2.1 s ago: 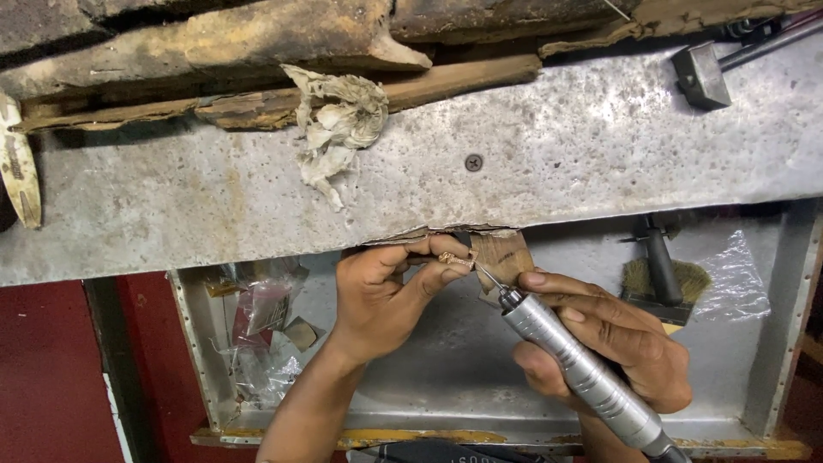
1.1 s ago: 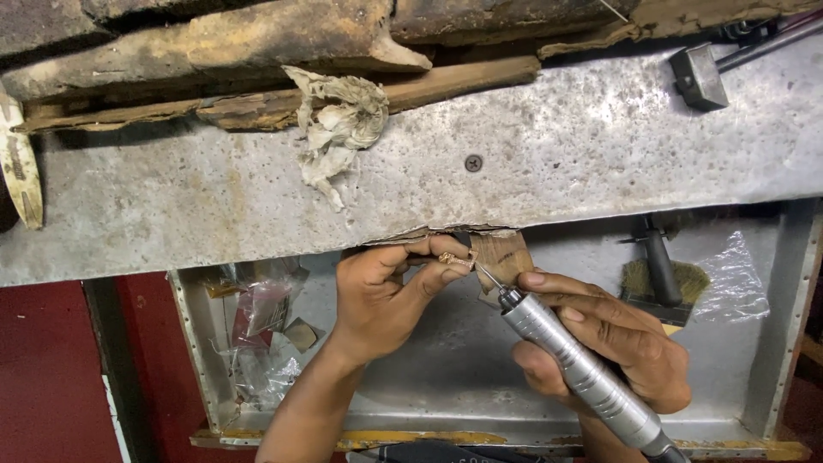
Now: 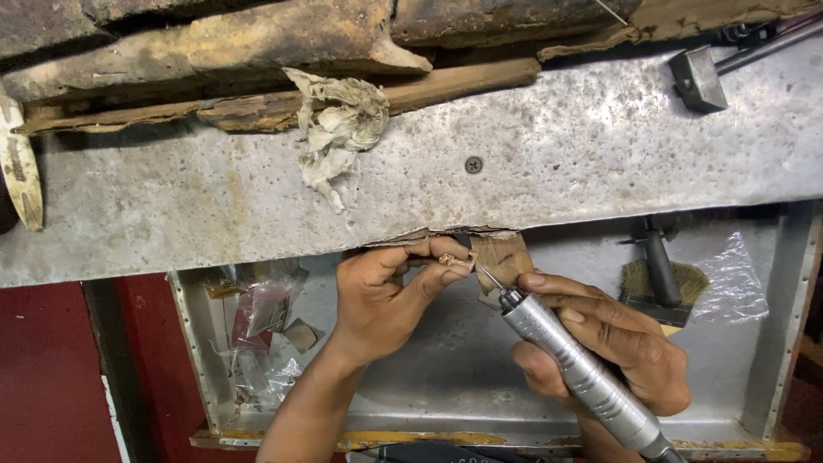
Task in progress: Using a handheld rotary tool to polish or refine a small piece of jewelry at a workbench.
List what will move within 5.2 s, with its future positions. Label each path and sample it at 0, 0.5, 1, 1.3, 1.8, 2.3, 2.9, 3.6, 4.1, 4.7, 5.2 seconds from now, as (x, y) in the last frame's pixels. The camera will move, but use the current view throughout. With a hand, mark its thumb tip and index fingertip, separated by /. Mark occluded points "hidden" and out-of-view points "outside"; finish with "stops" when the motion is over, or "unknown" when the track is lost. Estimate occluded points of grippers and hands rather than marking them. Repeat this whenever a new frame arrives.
right hand: (518, 361)/(553, 309) (519, 364)/(556, 309) (517, 364)/(553, 304) (518, 359)/(554, 308) (515, 362)/(550, 306) (522, 366)/(557, 307) (523, 370)/(554, 304) (530, 357)/(567, 317) (533, 351)/(568, 317) stops

